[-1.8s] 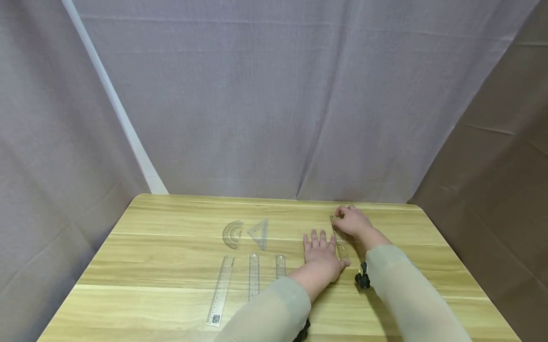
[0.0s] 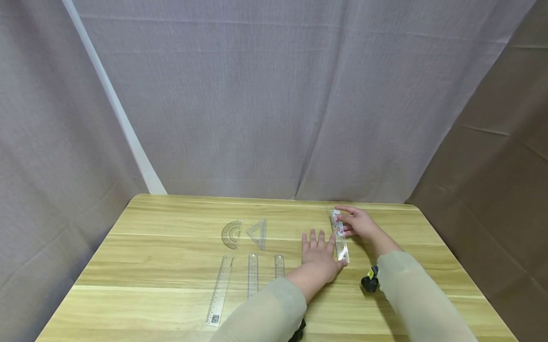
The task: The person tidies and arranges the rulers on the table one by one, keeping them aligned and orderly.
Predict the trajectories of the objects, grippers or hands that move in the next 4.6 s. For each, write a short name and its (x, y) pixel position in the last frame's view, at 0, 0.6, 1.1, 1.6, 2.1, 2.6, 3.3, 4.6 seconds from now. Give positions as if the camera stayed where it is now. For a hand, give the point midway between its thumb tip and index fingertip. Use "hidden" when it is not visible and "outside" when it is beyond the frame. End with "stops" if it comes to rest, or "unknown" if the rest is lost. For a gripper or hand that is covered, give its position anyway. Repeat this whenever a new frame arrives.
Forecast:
clear ruler with small printed patterns: (340, 237) (339, 237) (337, 239) (333, 242) (328, 250) (324, 261) (318, 279) (308, 290)
left hand: (350, 247) (348, 247) (346, 250) (343, 253) (338, 259) unknown
right hand: (346, 211) (346, 211) (344, 212) (341, 214) (336, 220) (329, 231) (322, 247) (313, 255)

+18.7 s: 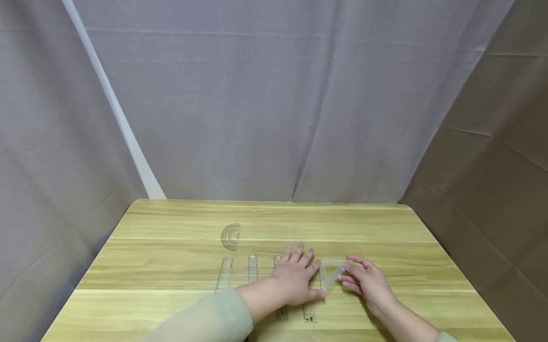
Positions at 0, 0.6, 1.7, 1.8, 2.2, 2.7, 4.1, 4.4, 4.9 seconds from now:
right hand: (355, 260) (355, 265) (356, 270) (356, 272) (359, 281) (362, 284) (364, 286) (364, 281) (355, 267)

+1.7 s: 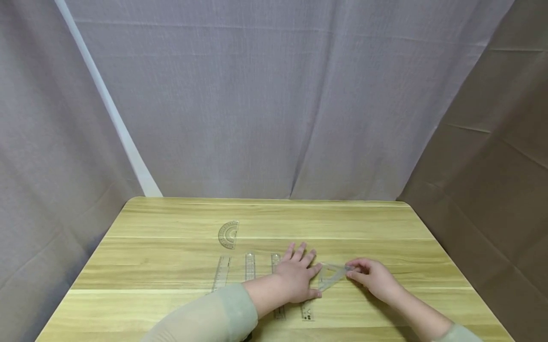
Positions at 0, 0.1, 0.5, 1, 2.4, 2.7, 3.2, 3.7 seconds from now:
right hand: (354, 268) (354, 270) (357, 279) (360, 282) (362, 284) (361, 279) (353, 266) (337, 262)

